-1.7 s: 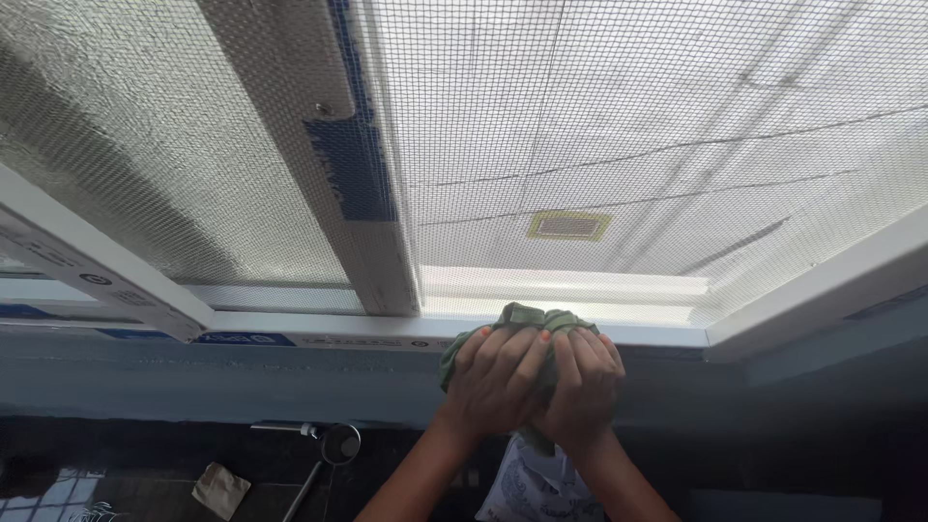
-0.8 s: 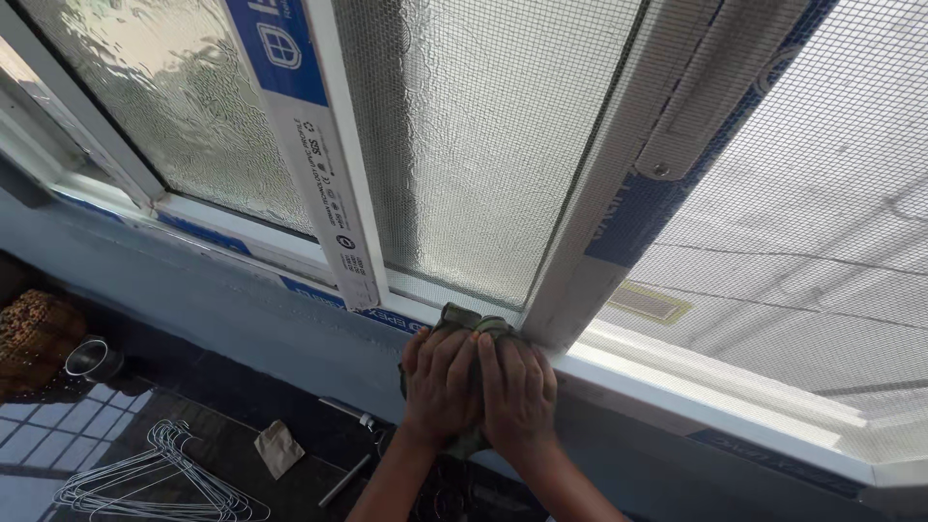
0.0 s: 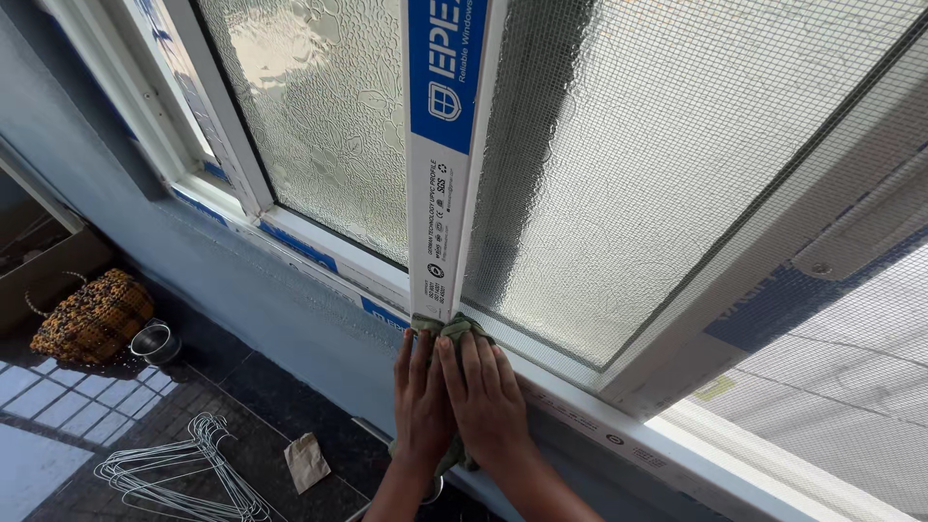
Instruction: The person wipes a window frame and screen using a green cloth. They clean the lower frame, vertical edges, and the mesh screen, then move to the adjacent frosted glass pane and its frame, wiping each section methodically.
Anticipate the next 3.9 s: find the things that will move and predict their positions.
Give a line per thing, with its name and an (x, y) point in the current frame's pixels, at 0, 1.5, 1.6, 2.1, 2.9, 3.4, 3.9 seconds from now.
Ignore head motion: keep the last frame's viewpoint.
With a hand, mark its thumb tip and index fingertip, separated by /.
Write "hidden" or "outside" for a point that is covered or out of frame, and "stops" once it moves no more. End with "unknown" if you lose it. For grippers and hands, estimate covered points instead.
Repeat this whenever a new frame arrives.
green cloth: (452, 362) (257, 290) (254, 287) (252, 290) (275, 330) (555, 397) (580, 394)
sliding mesh screen panel: (710, 225) (420, 98) (407, 95) (389, 47) stops
frosted floral glass sliding pane: (566, 160) (566, 160) (566, 160) (566, 160) (566, 160) (566, 160) (457, 12)
left hand: (457, 374)/(439, 338) (229, 253)/(225, 253) (225, 249)/(221, 247) (212, 239)/(194, 235) (229, 273)/(239, 269) (710, 347)/(616, 232) (734, 327)/(715, 231)
right hand: (455, 381)/(448, 338) (254, 263)/(220, 216) (250, 259)/(216, 212) (228, 244)/(199, 206) (266, 285)/(237, 265) (815, 212)/(759, 179) (740, 197)/(669, 191)

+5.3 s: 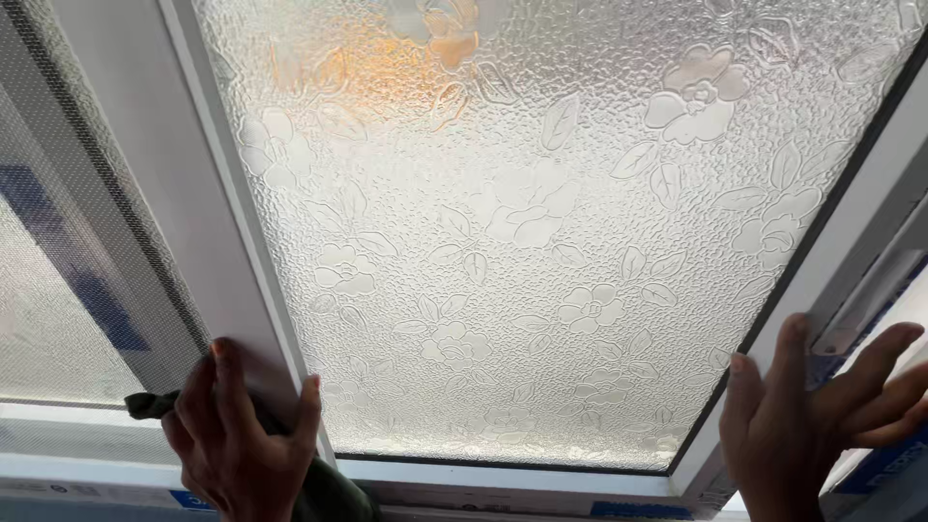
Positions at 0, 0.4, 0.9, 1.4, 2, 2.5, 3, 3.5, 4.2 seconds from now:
green cloth: (297, 471) (181, 468) (116, 432) (542, 366) (715, 257) (640, 282) (612, 301) (640, 291) (650, 159)
frosted floral glass sliding pane: (515, 218) (411, 212) (417, 130) stops
left hand: (313, 382)/(220, 344) (210, 374)/(103, 333) (210, 407)/(86, 356) (487, 377)/(502, 328) (612, 317)/(584, 258) (525, 92)/(527, 66) (555, 196)/(578, 110) (624, 203)/(608, 91) outside
right hand: (743, 371)/(794, 326) (736, 363)/(806, 329) (718, 374)/(778, 349) (601, 240)/(583, 246) outside outside (690, 160)/(737, 112) (672, 106)/outside outside

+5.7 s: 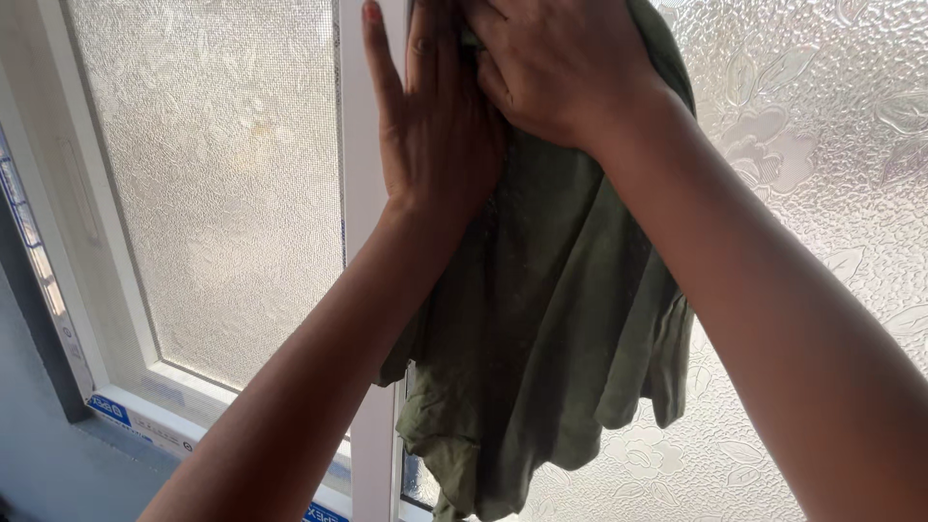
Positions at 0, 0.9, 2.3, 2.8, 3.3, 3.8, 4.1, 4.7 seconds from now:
green cloth: (544, 290) (524, 404) outside outside (658, 513) outside outside outside
left hand: (483, 73)/(447, 5) (456, 278)/(423, 227) (441, 505)/(425, 459) (499, 493)/(469, 441) (649, 407)/(641, 336) (844, 429)/(874, 354) (820, 505)/(848, 449) outside
right hand: (481, 60)/(472, 15) (451, 272)/(429, 203) (444, 492)/(420, 453) (513, 437)/(506, 398) (774, 383)/(817, 327) outside outside outside

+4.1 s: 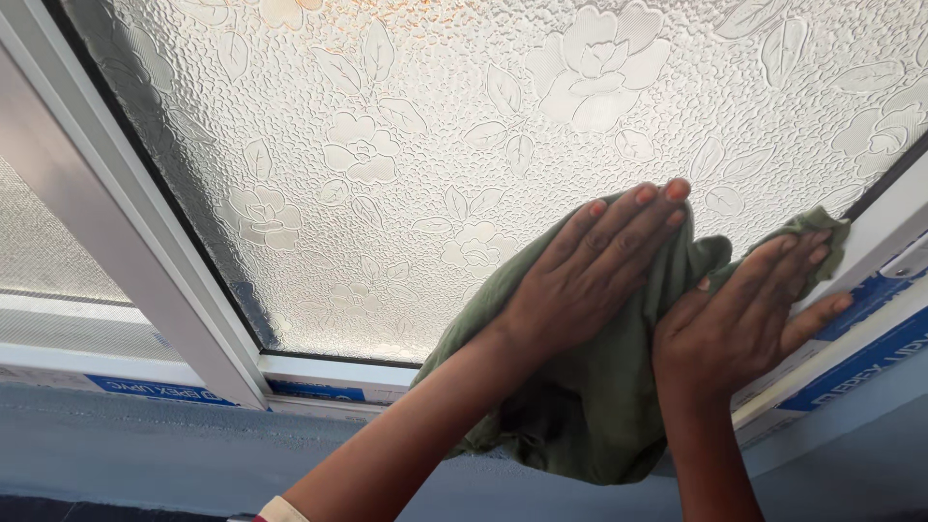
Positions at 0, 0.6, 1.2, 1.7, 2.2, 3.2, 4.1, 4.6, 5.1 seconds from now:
green cloth: (602, 370) (562, 408) (500, 420) (397, 446) (346, 432) (424, 433) (552, 437) (689, 442) (750, 388)
left hand: (640, 265)/(670, 205) (567, 348)/(586, 309) (491, 386)/(506, 343) (384, 400)/(350, 365) (379, 408)/(314, 391) (402, 408)/(395, 370) (621, 427)/(639, 393) (686, 404)/(698, 382) (763, 384)/(751, 326)
right hand: (712, 276)/(789, 239) (641, 348)/(702, 324) (523, 393)/(534, 356) (376, 400)/(347, 367) (277, 411)/(255, 378) (469, 403)/(444, 379) (643, 425)/(660, 391) (753, 428)/(786, 400) (773, 341)/(878, 327)

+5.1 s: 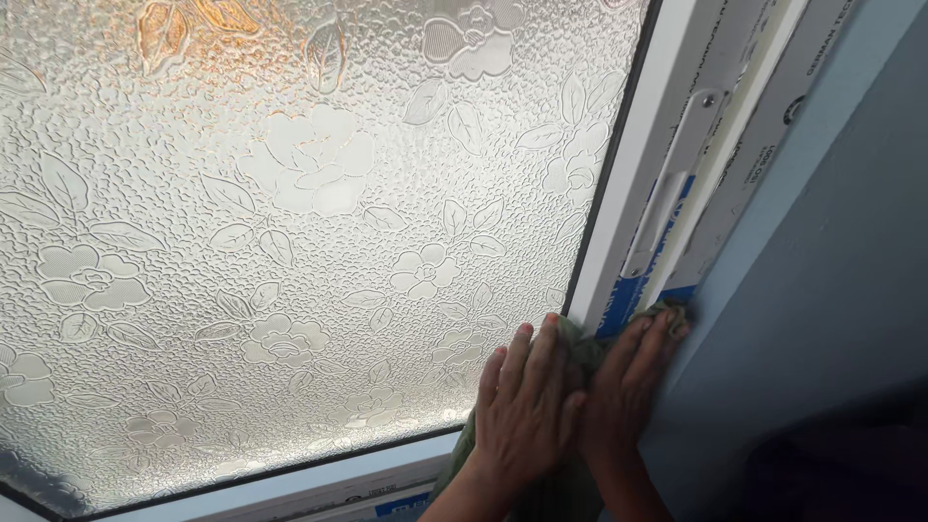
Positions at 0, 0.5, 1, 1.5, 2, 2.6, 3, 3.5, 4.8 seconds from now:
green cloth: (573, 399) (614, 406) (657, 268) (721, 87) (729, 38) (680, 201) (636, 317) (624, 336) (612, 359)
left hand: (578, 393)/(558, 343) (671, 335)/(611, 240) (804, 67)/outside outside unknown
right hand: (583, 349)/(648, 318) (644, 282)/(711, 207) outside outside unknown

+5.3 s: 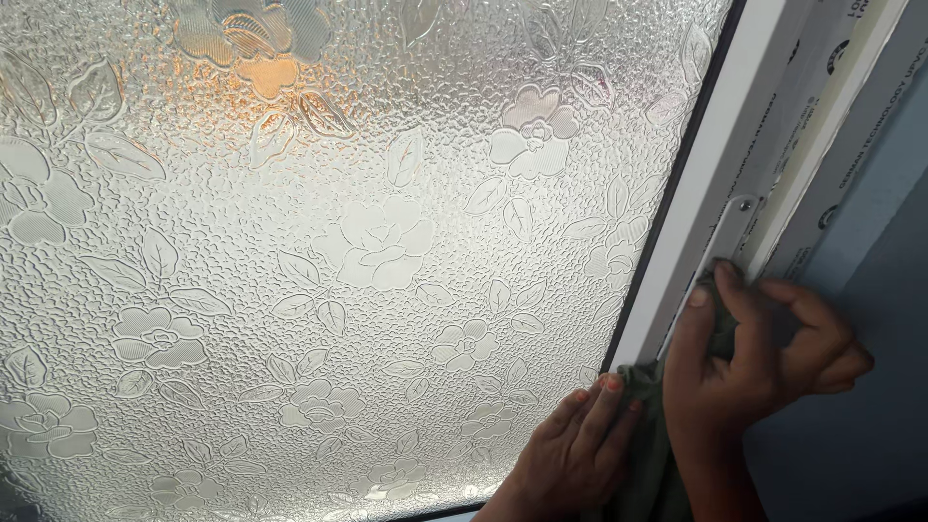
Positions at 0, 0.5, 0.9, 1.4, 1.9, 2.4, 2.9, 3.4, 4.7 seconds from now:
green cloth: (650, 435) (641, 452) (624, 453) (623, 462) (638, 374) (635, 298) (638, 252) (640, 248) (597, 465)
left hand: (625, 447)/(630, 404) (620, 443)/(631, 402) (609, 449)/(622, 414) (605, 441)/(614, 416) (668, 215)/(696, 132) outside outside outside (611, 404)/(622, 355)
right hand: (712, 303)/(716, 290) (700, 322)/(701, 296) (664, 397)/(682, 357) (679, 365)/(681, 358) (819, 154)/(806, 128) outside outside outside (616, 386)/(674, 357)

